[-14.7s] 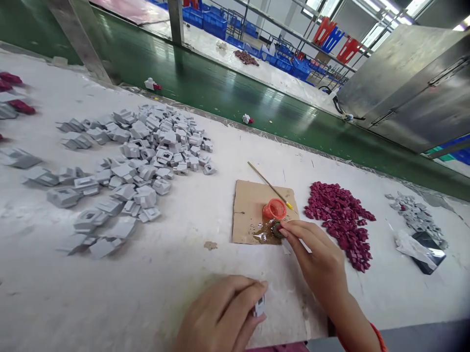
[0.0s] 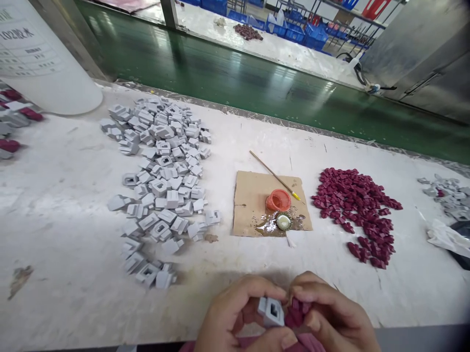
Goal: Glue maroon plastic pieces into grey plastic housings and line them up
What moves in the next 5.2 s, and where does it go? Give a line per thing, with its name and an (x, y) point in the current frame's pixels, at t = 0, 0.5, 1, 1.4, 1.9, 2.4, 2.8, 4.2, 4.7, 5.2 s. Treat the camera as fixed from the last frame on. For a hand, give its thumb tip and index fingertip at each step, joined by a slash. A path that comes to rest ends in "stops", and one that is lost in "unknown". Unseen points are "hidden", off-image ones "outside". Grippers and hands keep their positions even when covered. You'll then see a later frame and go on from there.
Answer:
grey plastic housing: hidden hidden hidden (270, 296) (269, 287) (267, 287) (260, 285) (148, 68) stops
maroon plastic piece: (296, 311) (305, 282) (290, 221) (289, 222) (298, 233) (270, 277) (264, 273) (265, 96) stops
grey plastic housing: (211, 217) (211, 217) (211, 217) (211, 217) (211, 217) (211, 217) (211, 217) (214, 218) (234, 253) (261, 302)
right hand: (308, 327)/(297, 303) (313, 289)/(312, 277) (296, 225)/(289, 220) (294, 224)/(287, 220) (301, 239)/(295, 230) (281, 281)/(273, 274) (273, 288)/(262, 280) unknown

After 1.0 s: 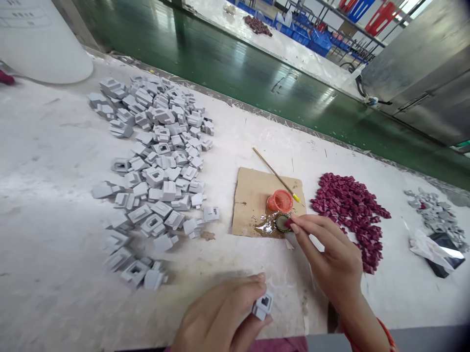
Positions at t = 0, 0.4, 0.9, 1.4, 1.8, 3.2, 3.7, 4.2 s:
grey plastic housing: hidden (264, 298) (263, 288) (260, 288) (253, 285) (151, 42) stops
maroon plastic piece: (289, 223) (288, 224) (298, 235) (270, 280) (263, 275) (278, 91) stops
grey plastic housing: (211, 213) (211, 213) (211, 213) (211, 213) (211, 213) (212, 215) (232, 253) (259, 306)
right hand: (297, 227)/(291, 222) (295, 226)/(289, 221) (302, 242)/(299, 232) (278, 284)/(273, 277) (271, 291)/(262, 283) unknown

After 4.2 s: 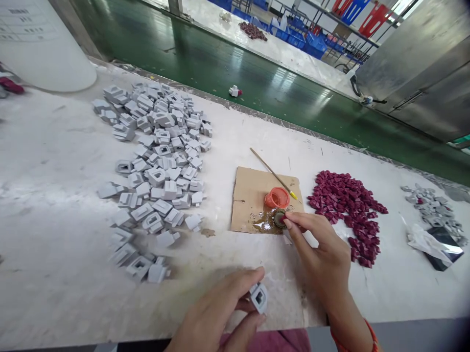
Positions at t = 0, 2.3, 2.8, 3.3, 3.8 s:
grey plastic housing: (258, 297) (278, 108) (258, 97) stops
maroon plastic piece: (285, 218) (285, 107) (262, 101) stops
grey plastic housing: (193, 222) hidden (198, 227) (224, 266) (255, 311)
maroon plastic piece: hidden hidden (326, 243) (286, 219) (284, 218)
left hand: (251, 309)/(266, 281) (293, 105)/(290, 97) (195, 233)/(216, 238) unknown

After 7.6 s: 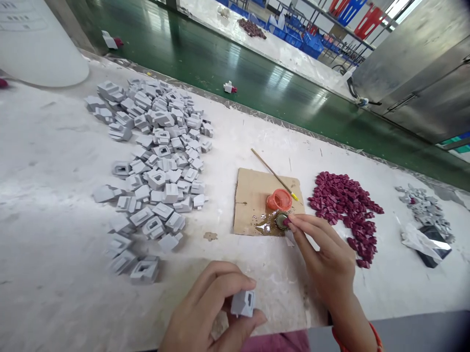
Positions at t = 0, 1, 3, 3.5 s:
grey plastic housing: (243, 302) (250, 283) (267, 100) (267, 100)
maroon plastic piece: (288, 222) (274, 276) hidden hidden
grey plastic housing: (145, 270) (145, 270) (145, 270) (186, 245)
left hand: (251, 307)/(254, 293) (254, 285)/(254, 271) (269, 137)/(276, 123) (178, 252)/(192, 248)
right hand: (294, 227)/(289, 222) (281, 284)/(282, 281) unknown

